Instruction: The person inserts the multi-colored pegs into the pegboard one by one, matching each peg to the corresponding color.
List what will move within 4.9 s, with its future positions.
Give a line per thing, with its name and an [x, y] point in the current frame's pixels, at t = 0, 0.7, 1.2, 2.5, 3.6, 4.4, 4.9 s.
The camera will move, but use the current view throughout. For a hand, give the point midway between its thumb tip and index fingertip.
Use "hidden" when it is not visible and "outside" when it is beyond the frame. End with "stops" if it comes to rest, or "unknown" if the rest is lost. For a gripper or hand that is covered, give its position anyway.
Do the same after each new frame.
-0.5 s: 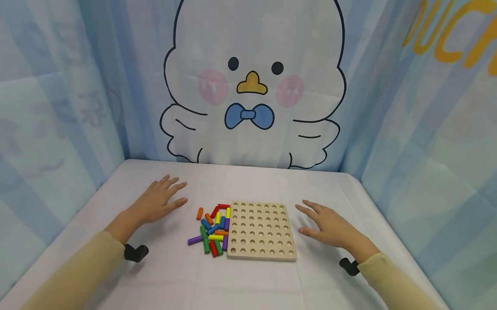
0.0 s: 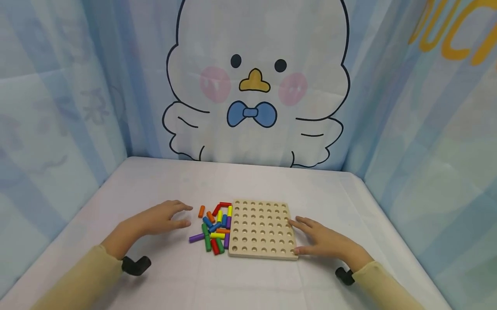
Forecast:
purple peg: [196, 238] [198, 237] [201, 232] [230, 198] [236, 198] stops
left hand: [195, 216] [202, 236] [207, 229] [232, 196] [236, 197] [238, 199] [236, 212]

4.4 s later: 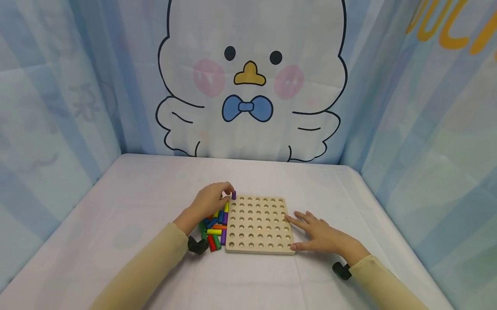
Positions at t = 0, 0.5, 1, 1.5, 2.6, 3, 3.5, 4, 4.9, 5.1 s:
purple peg: [225, 218] [225, 218] [225, 218] [225, 218] [226, 214] [229, 210] [229, 205] [230, 198] [237, 192] [238, 192]
left hand: [234, 195] [233, 208] [230, 217] [229, 218] [231, 217] [234, 211] [233, 205] [235, 199] [241, 190] [242, 190]

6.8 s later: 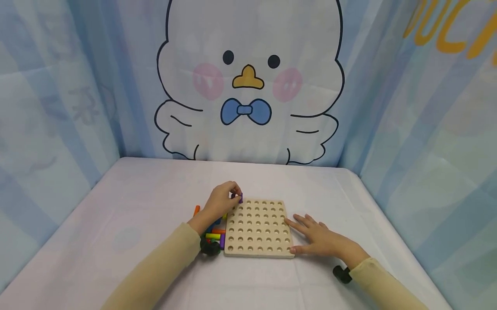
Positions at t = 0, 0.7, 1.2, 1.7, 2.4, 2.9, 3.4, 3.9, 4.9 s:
left hand: [242, 196] [244, 195] [244, 195] [243, 195] [243, 194] [243, 196] [241, 198] [237, 217] [227, 240]

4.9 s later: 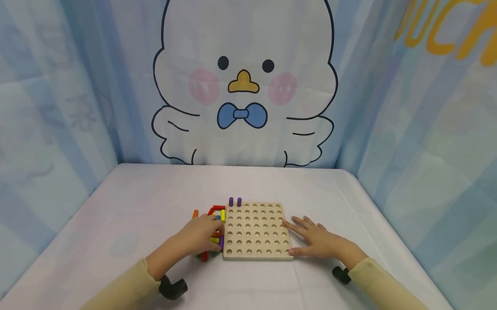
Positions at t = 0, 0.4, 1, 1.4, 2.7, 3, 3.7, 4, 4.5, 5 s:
purple peg: [221, 244] [222, 243] [220, 244] [220, 243] [223, 208] [226, 205] [235, 198] [240, 197] [244, 196] [246, 200]
left hand: [225, 243] [225, 241] [225, 245] [224, 247] [228, 206] [231, 199] [239, 193] [242, 191] [245, 191] [247, 194]

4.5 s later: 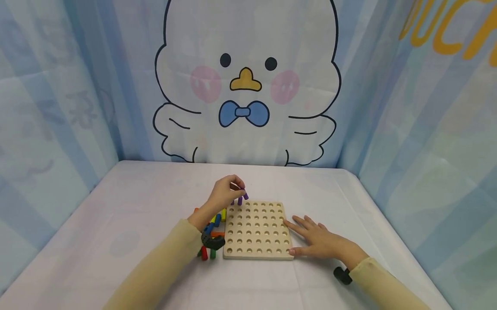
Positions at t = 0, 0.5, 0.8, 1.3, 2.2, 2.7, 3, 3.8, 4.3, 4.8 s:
left hand: [246, 189] [247, 193] [250, 194] [250, 196] [245, 195] [238, 196] [230, 200] [217, 227] [220, 227] [224, 224]

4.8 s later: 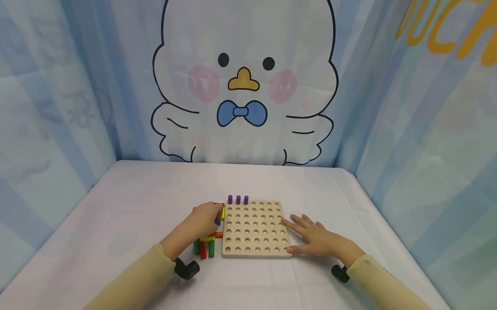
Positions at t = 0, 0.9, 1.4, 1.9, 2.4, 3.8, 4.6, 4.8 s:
blue peg: [218, 220] [222, 206] [227, 201] [229, 204] stops
left hand: [222, 223] [228, 206] [230, 201] [233, 201] [232, 202] [221, 214] [223, 218] [224, 218]

